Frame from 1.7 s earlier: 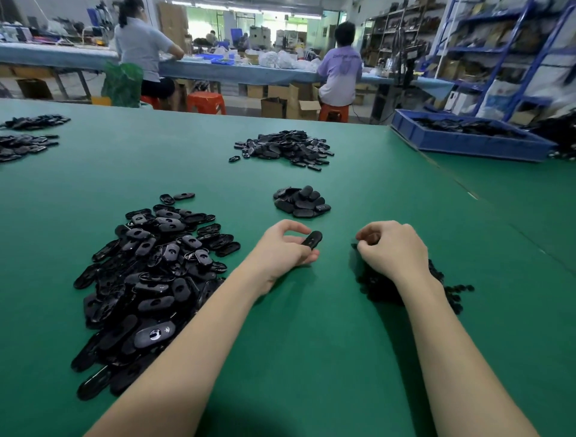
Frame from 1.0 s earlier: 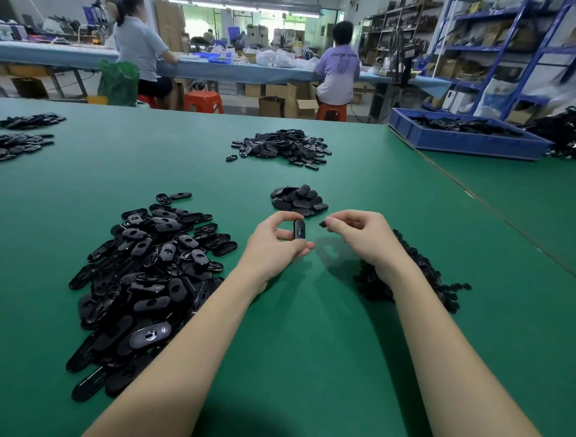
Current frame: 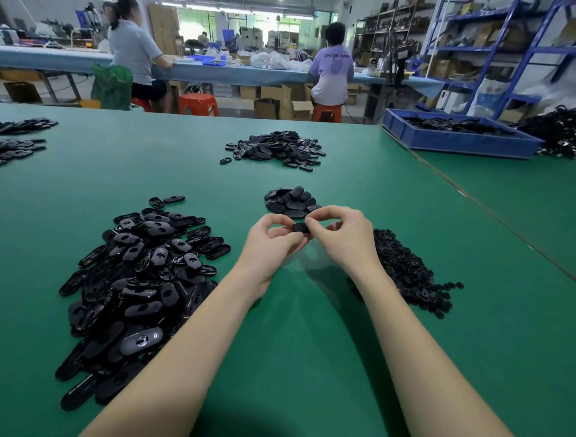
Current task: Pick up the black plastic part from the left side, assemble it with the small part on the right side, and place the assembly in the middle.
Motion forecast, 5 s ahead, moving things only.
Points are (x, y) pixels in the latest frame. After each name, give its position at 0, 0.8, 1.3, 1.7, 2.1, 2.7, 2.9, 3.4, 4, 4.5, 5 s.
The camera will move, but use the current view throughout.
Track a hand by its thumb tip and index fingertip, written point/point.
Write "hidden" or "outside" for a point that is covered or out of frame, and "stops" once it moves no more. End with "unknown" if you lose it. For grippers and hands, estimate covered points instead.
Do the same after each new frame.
black oval plastic part: (302, 228) (299, 221) (303, 226) (300, 226) (299, 231) (288, 211) hidden hidden hidden hidden hidden
left hand: (301, 238)/(293, 224) (303, 235)/(292, 222) (303, 229)/(299, 224) (300, 233)/(298, 228) (297, 239)/(295, 234) (305, 218)/(296, 210) (316, 202)/(306, 194) (313, 216)/(302, 207) (218, 216)/(223, 214) (218, 234)/(220, 238) (225, 217)/(226, 220)
right hand: (308, 219)/(307, 223) (305, 213)/(309, 211) (307, 225)/(309, 225) (303, 229)/(310, 230) (301, 235)/(309, 238) (318, 220)/(323, 217) (323, 221)/(326, 221) (317, 222)/(321, 225) (288, 244)/(288, 240) (288, 247)/(287, 246) (289, 247)/(289, 246)

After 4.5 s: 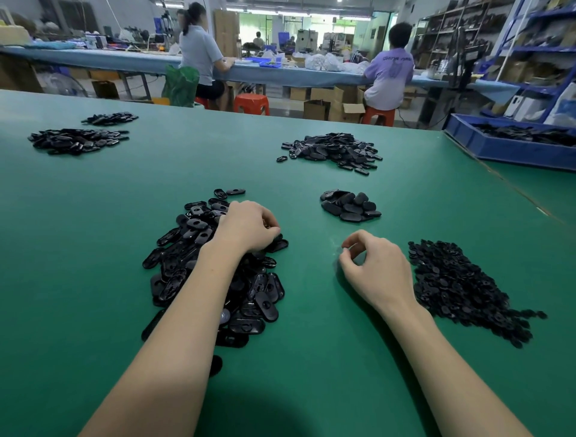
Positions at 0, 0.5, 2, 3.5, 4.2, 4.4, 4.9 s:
black oval plastic part: hidden (285, 224) (372, 247) (373, 232) stops
left hand: (278, 229)/(279, 233) (287, 213)/(287, 216) (364, 255)/(372, 240) (368, 234)/(375, 221) (370, 234)/(376, 222) (369, 235)/(373, 222) (367, 241)/(361, 229)
right hand: (346, 249)/(346, 248) (347, 250)/(347, 249) (413, 251)/(413, 253) (380, 233)/(386, 231) (377, 232)/(385, 230) (377, 228)/(388, 230) (375, 234)/(381, 236)

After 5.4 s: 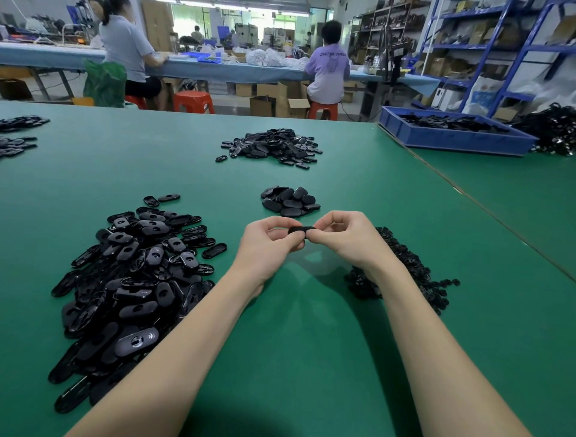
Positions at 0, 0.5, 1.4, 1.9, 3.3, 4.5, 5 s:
black oval plastic part: (301, 230) (299, 231) (292, 201) hidden (290, 206) stops
left hand: (303, 237)/(301, 230) (300, 237)/(298, 227) (290, 196)/(287, 192) (296, 205)/(290, 201) (187, 234)/(202, 231) (301, 249)/(302, 234) (296, 249)/(296, 236)
right hand: (306, 232)/(314, 234) (304, 231)/(312, 234) (309, 233)/(308, 235) (306, 234)/(306, 236) (288, 246)/(289, 247) (351, 238)/(348, 236) (358, 233)/(351, 236)

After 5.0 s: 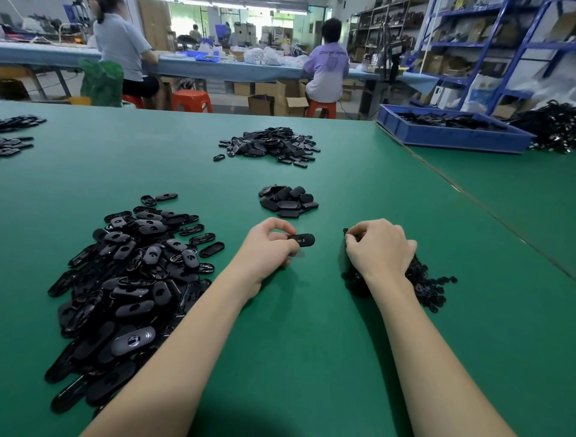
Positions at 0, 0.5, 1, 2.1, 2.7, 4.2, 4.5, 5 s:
black oval plastic part: (301, 240) (281, 222) (296, 215) (297, 228) (300, 232) hidden hidden hidden
left hand: (294, 247)/(294, 234) (284, 225)/(278, 206) (290, 219)/(293, 207) (299, 233)/(296, 223) (301, 238)/(296, 231) (293, 186)/(280, 180) (256, 208)/(247, 201) (154, 222)/(161, 212)
right hand: (355, 231)/(349, 234) (306, 220)/(307, 215) (303, 220)/(303, 219) (297, 225)/(309, 230) (306, 239)/(311, 238) (292, 244)/(297, 248) (289, 247)/(294, 249) (287, 246)/(295, 251)

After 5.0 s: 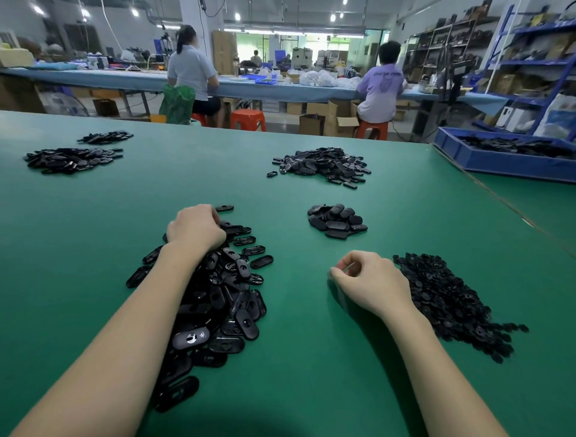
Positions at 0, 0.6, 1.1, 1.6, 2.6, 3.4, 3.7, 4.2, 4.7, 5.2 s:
black oval plastic part: hidden hidden (242, 218) (347, 250) (352, 252) (340, 244) (345, 243) (341, 241) (340, 244) (346, 241)
left hand: (213, 230)/(219, 222) (215, 229)/(229, 226) (233, 214)/(242, 208) (347, 254)/(347, 244) (351, 255)/(354, 246) (343, 246)/(335, 240) (340, 244)/(339, 234) (338, 249)/(329, 244) (344, 245)/(335, 238) (340, 239)/(341, 235)
right hand: (334, 267)/(341, 272) (335, 267)/(341, 272) (336, 267)/(339, 273) (350, 266)/(353, 267) (405, 258)/(396, 254) (358, 248)/(356, 241) (357, 241)/(356, 238) (357, 245)/(355, 237) (356, 242)/(359, 240) (351, 247)/(353, 246)

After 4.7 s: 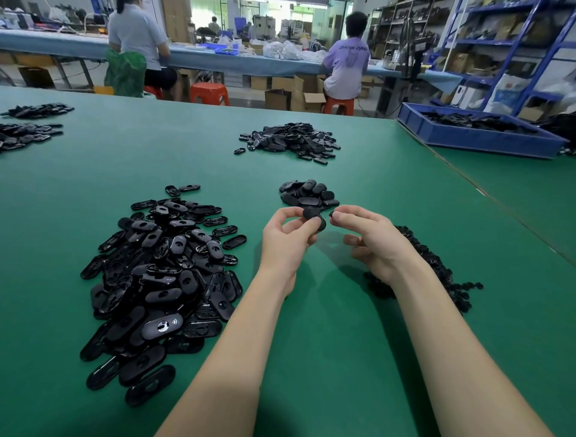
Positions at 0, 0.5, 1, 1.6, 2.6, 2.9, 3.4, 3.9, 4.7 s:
black oval plastic part: (314, 219) (320, 215) (323, 218) (321, 223) (320, 209) (311, 178) hidden hidden hidden
left hand: (319, 220)/(309, 213) (315, 214)/(315, 210) (317, 218)/(318, 213) (323, 229)/(321, 218) (316, 215)/(313, 208) (316, 176)/(310, 174) (311, 173)/(302, 172) (296, 236)/(284, 225) (244, 287)/(230, 254)
right hand: (331, 216)/(333, 214) (325, 221)/(328, 221) (326, 219)/(331, 217) (327, 225)/(332, 225) (330, 208)/(333, 206) (322, 216)/(319, 215) (324, 218)/(321, 219) (313, 222)/(311, 224) (279, 248)/(282, 249)

